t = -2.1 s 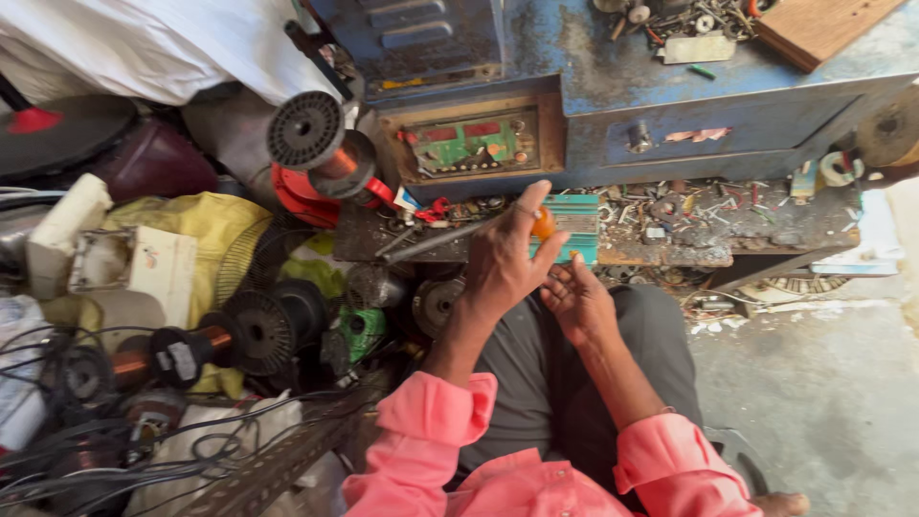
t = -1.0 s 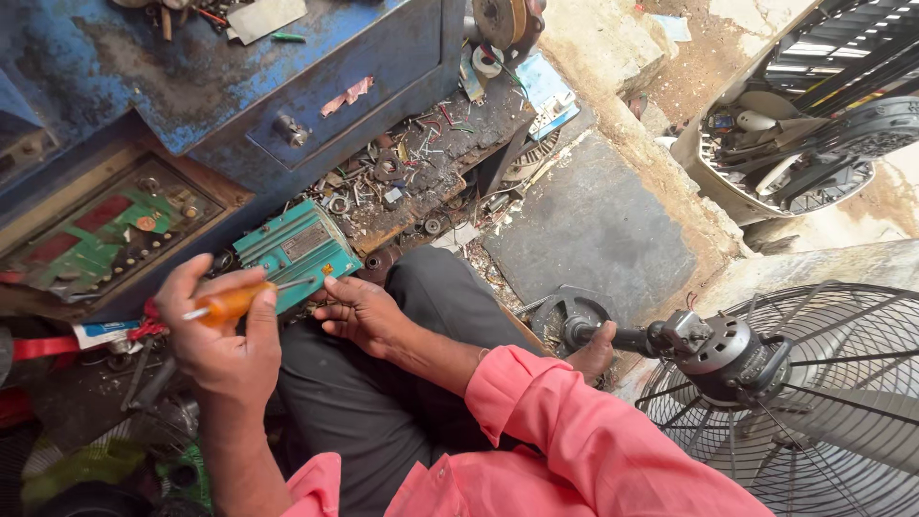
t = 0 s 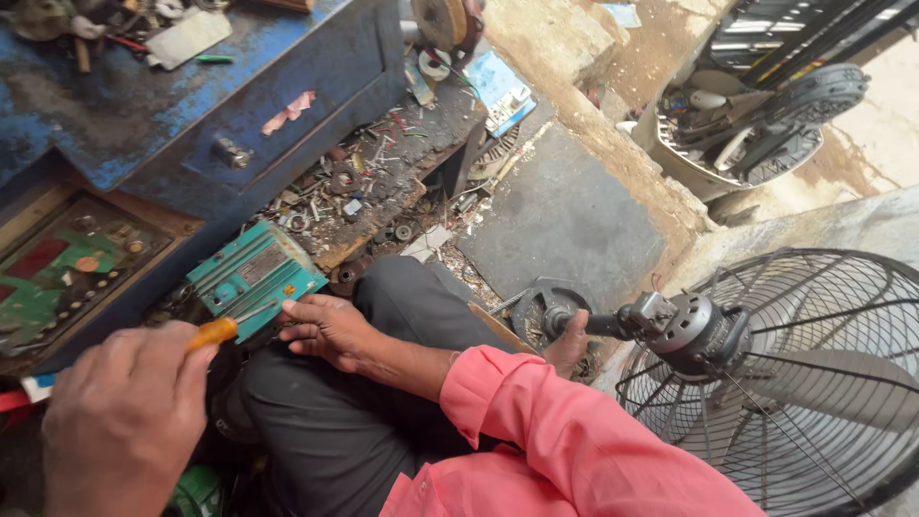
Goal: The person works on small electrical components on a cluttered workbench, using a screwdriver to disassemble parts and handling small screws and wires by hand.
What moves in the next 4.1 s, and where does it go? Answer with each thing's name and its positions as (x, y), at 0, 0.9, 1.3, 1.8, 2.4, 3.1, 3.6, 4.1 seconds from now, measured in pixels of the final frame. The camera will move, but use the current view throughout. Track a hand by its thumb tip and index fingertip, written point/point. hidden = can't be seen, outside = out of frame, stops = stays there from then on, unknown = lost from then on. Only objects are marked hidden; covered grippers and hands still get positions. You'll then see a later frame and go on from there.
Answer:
orange-handled screwdriver: (220, 330) (238, 329) (236, 330) (235, 312) (232, 305) (236, 317) (237, 325) (238, 332)
left hand: (202, 360)/(162, 342) (246, 366)/(208, 334) (237, 363)/(203, 338) (226, 342)/(201, 323) (224, 319)/(182, 313) (228, 320)/(194, 295) (235, 322)/(199, 294) (242, 330)/(188, 305)
right hand: (290, 304)/(287, 311) (283, 302)/(286, 313) (285, 300)/(284, 309) (279, 287)/(278, 295) (271, 288)/(271, 292) (275, 299)/(279, 303) (282, 304)/(284, 310) (281, 305)/(284, 312)

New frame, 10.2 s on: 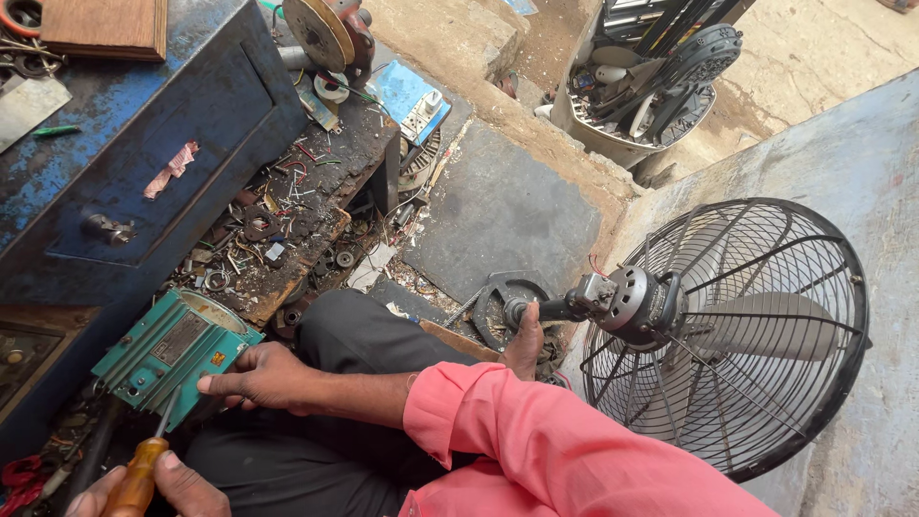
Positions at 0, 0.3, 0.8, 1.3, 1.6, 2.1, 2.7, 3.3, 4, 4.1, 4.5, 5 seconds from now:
orange-handled screwdriver: hidden (152, 457) (133, 481) (91, 505) (85, 503) (74, 484) (93, 466) hidden hidden hidden hidden hidden
right hand: (205, 386)/(216, 392) (208, 386)/(214, 388) (202, 384)/(216, 388) (189, 401)/(199, 407) (186, 401)/(196, 402) (189, 397)/(203, 401) (191, 404)/(191, 402) (210, 398)/(207, 400) (212, 406)/(209, 405) (214, 403)/(208, 403) (211, 404)/(207, 404) (214, 412)/(219, 406)

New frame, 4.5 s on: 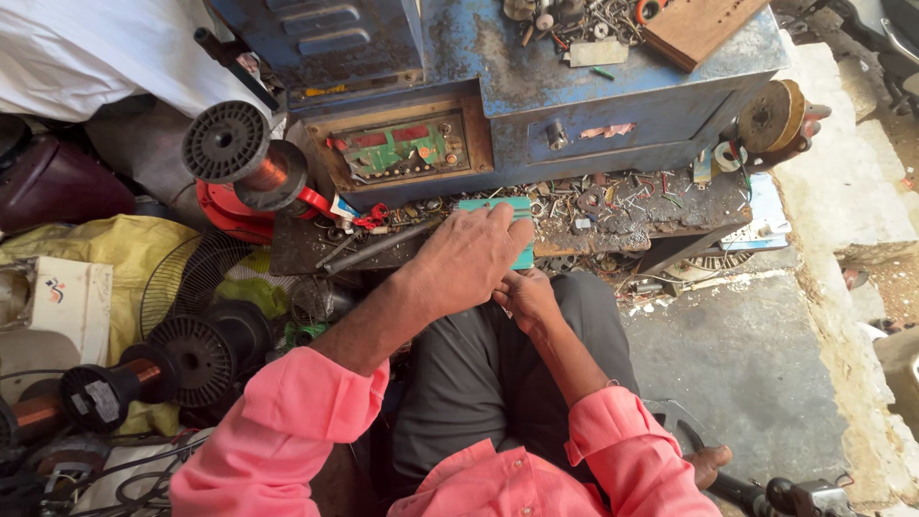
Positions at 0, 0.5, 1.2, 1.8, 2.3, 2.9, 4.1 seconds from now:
orange-handled screwdriver: hidden hidden (539, 242) (534, 249) (529, 247) (505, 251) (508, 250)
left hand: (503, 259)/(507, 234) (500, 254)/(507, 242) (531, 260)/(541, 220) (525, 266)/(531, 233) (527, 269)/(530, 229) (503, 259)/(477, 245) (505, 263)/(503, 249)

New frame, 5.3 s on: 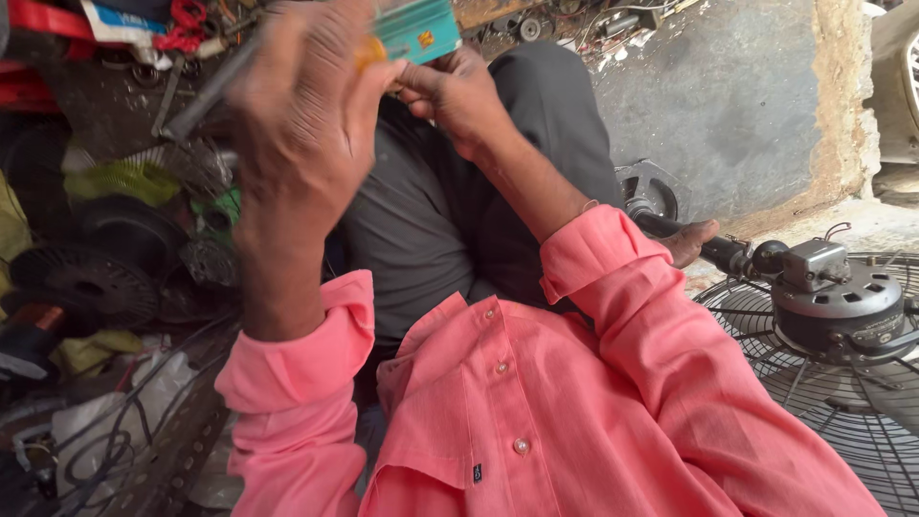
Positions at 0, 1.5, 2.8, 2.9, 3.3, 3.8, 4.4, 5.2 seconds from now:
orange-handled screwdriver: (372, 53) hidden hidden hidden hidden (197, 231) (251, 193) (223, 152)
left hand: (385, 72)/outside (370, 83)/(354, 70) (619, 420)/(657, 423) (646, 408)/(679, 409) (603, 353)/(622, 342) (74, 247)/(84, 233) (172, 242)/(179, 217) (198, 190)/(195, 173)
right hand: (396, 63)/(396, 64) (403, 56)/(398, 53) (403, 48)/(407, 61) (406, 49)/(408, 62) (420, 38)/(421, 47) (409, 30)/(409, 50) (405, 95)/(406, 101) (399, 130)/(404, 142)

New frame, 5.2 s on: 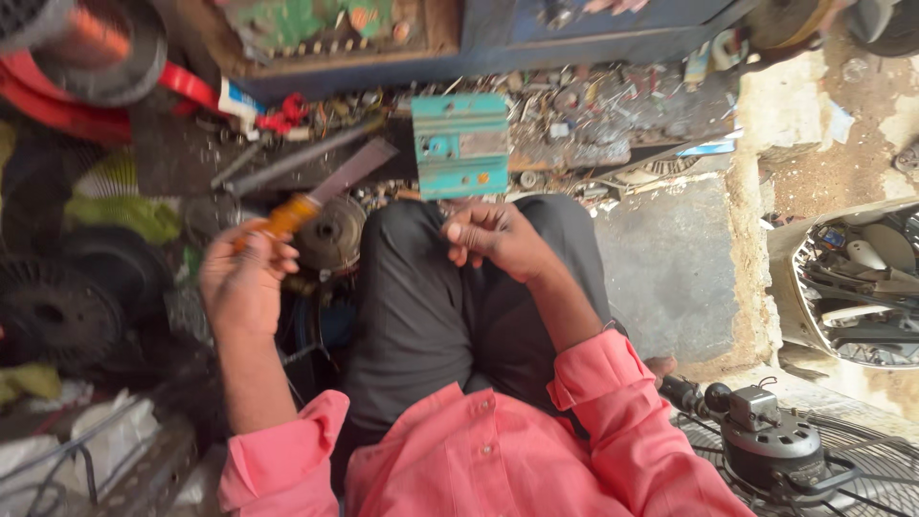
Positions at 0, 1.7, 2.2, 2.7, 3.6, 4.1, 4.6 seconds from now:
orange-handled screwdriver: (302, 210) hidden hidden (310, 110) stops
long thin metal bolt: hidden hidden hidden hidden hidden (560, 195) (501, 236)
small metal nut: hidden hidden hidden hidden (414, 171) (444, 198) (474, 226)
right hand: (453, 228)/(450, 237) (471, 250)/(464, 234) (614, 77)/(626, 63) (619, 62)/(643, 55) (610, 86)/(617, 70) (573, 188)/(569, 195) (547, 241)/(535, 241)

